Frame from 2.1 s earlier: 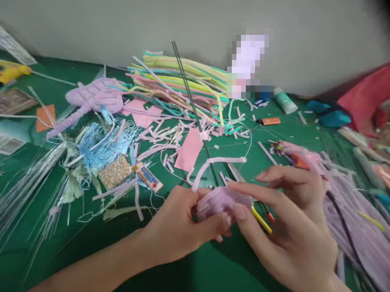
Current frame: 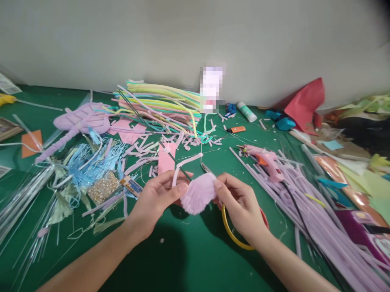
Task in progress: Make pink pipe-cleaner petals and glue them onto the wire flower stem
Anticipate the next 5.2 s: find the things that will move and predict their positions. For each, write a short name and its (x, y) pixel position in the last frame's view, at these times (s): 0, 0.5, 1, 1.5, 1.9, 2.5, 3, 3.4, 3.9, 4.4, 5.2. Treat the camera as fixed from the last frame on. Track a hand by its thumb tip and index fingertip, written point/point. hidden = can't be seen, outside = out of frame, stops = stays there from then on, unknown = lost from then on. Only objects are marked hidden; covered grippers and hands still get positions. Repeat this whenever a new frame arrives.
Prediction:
pink pipe-cleaner flower on green wire stem: (199, 193) (197, 185) (213, 187) (211, 182) (213, 158) (198, 173) (180, 169) (177, 167) (163, 167) (167, 170) (170, 186)
scissors with red and yellow handles: (225, 211) (225, 211) (225, 211) (225, 211) (225, 211) (225, 211) (225, 211) (225, 211) (244, 204) (235, 211) (218, 225)
pink rectangular paper tag: (167, 158) (165, 156) (165, 171) (164, 186) (173, 172) (194, 195) (209, 214) stops
left hand: (190, 183)/(190, 177) (186, 179)/(185, 172) (193, 188)/(196, 178) (186, 181)/(196, 184) (162, 176)/(174, 158) (181, 167)/(192, 178) (170, 162)/(173, 179) (169, 162)/(170, 169) (168, 165)/(174, 160) (169, 166)/(174, 159) (176, 177)/(176, 170)
right hand: (213, 179)/(217, 198) (212, 178)/(204, 190) (217, 176)/(211, 178) (215, 166)/(209, 176) (212, 142)/(211, 154) (191, 157)/(196, 168) (229, 189)/(236, 215) (251, 217)/(249, 186) (248, 226)/(242, 196) unknown

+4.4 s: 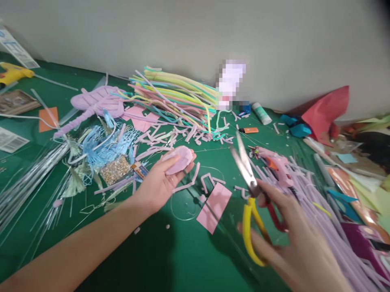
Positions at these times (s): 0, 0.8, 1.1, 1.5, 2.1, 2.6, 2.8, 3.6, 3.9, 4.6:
pink pipe-cleaner flower on green wire stem: (179, 160) (181, 176) (170, 165) (183, 179) (191, 181) (199, 189) (202, 194) (209, 175) stops
scissors with red and yellow handles: (242, 208) (226, 218) (262, 225) (250, 195) (246, 209) (250, 176) (258, 181) (224, 226) (226, 222) (246, 210)
pink rectangular paper tag: (214, 208) (214, 208) (212, 202) (211, 181) (216, 186) (217, 186) (221, 195) (189, 160) (198, 157) (191, 165)
left hand: (181, 157)/(187, 150) (188, 167)/(189, 161) (172, 154)/(173, 147) (183, 174)/(175, 151) (200, 178)/(199, 159) (213, 192)/(208, 169) (215, 199)/(209, 176) (211, 201)/(210, 154) (200, 165)/(210, 159) (199, 169)/(204, 153)

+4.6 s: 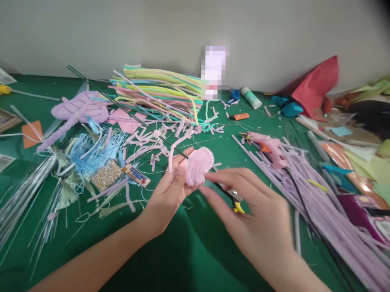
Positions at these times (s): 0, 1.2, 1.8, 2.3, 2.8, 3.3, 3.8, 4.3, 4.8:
scissors with red and yellow handles: (234, 199) (261, 205) stops
left hand: (186, 164)/(191, 147) (194, 176)/(204, 150) (196, 179)/(210, 160) (190, 167)/(201, 159) (195, 172)/(207, 163) (194, 171)/(205, 163) (194, 171)/(204, 163) (196, 171)/(208, 167) (193, 170)/(205, 167)
right hand: (214, 188)/(211, 184) (198, 183)/(193, 178) (202, 182)/(195, 185) (202, 180)/(197, 173) (202, 182)/(199, 179) (204, 181)/(206, 179) (205, 180)/(199, 179) (204, 182)/(199, 181) (201, 179)/(192, 170)

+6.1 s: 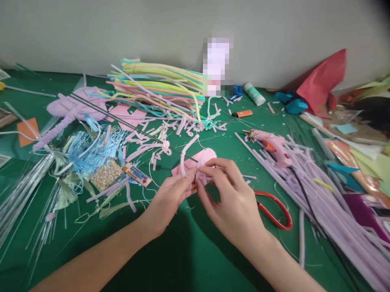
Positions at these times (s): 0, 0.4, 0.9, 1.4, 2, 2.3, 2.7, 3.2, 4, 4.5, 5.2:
pink pipe-cleaner flower on green wire stem: (205, 162) (207, 164) (208, 162) (207, 164) (202, 167) (204, 166) (206, 165) (201, 164) (198, 186) (187, 194) (198, 181)
scissors with red and yellow handles: (263, 205) (263, 205) (263, 205) (263, 205) (263, 205) (263, 205) (263, 205) (263, 205) (263, 205) (261, 209) (262, 218)
pink rectangular paper tag: (186, 165) (186, 165) (186, 165) (186, 165) (186, 165) (186, 165) (186, 165) (186, 165) (155, 168) (143, 173) (147, 172)
left hand: (197, 169)/(211, 170) (199, 171)/(214, 172) (198, 167)/(212, 171) (198, 167)/(209, 171) (202, 172)/(209, 174) (205, 175)/(210, 175) (205, 176)/(211, 178) (202, 175)/(208, 171) (206, 218)/(209, 158) (201, 173)/(188, 181) (207, 165)/(196, 171)
right hand: (203, 181)/(199, 173) (206, 181)/(205, 179) (209, 179)/(203, 176) (208, 177)/(203, 171) (205, 179)/(198, 177) (204, 181)/(200, 182) (207, 182)/(203, 185) (212, 161)/(212, 156) (210, 190)/(199, 174) (230, 208)/(221, 191) (256, 277)/(253, 201)

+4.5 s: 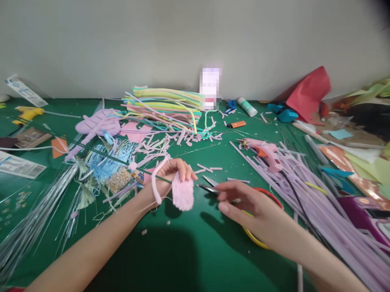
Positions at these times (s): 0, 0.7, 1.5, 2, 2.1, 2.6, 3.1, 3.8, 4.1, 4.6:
pink pipe-cleaner flower on green wire stem: (183, 191) (194, 183) (191, 180) (190, 183) (190, 183) (191, 184) (190, 184) stops
scissors with red and yellow handles: (241, 203) (249, 215) (219, 205) (216, 206) (216, 206) (219, 206) (229, 198) (219, 208) (218, 208) (214, 210)
left hand: (193, 175)/(184, 182) (200, 169)/(192, 175) (198, 171)/(191, 175) (198, 171)/(191, 175) (198, 171)/(191, 175) (199, 175)/(191, 176) (196, 170)/(189, 175) (198, 170)/(190, 175) stops
right hand: (221, 206)/(216, 192) (247, 269)/(244, 201) (214, 245)/(218, 196) (211, 219)/(217, 202) (211, 218)/(219, 204) (213, 213)/(223, 205) (222, 217)/(228, 192) (211, 255)/(222, 198) (209, 249)/(220, 196) (208, 254)/(216, 204)

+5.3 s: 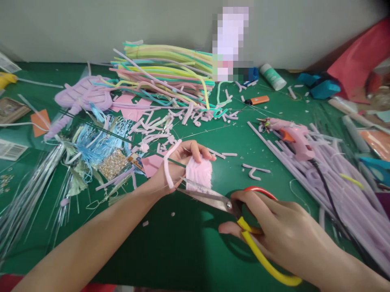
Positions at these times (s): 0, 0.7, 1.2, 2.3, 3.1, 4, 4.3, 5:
pink pipe-cleaner flower on green wire stem: (199, 175) (200, 175) (202, 178) (206, 185) (225, 157) (223, 149) (212, 144) (214, 144)
scissors with red and yellow handles: (235, 209) (236, 204) (236, 206) (257, 176) stops
pink rectangular paper tag: (152, 165) (152, 168) (154, 168) (154, 175) (152, 171) (183, 128) (158, 137) (161, 146)
left hand: (212, 161)/(198, 163) (213, 159)/(200, 163) (215, 163)/(201, 166) (216, 166)/(203, 177) (220, 177)/(220, 145) (213, 158)/(219, 163) (214, 154)/(211, 159) (220, 165)/(213, 162)
right hand: (225, 228)/(235, 204) (219, 212)/(239, 204) (220, 207)/(241, 210) (258, 193)/(259, 172) (233, 170)/(224, 178) (220, 168)/(214, 172) (227, 163)/(226, 160) (218, 163)/(216, 167)

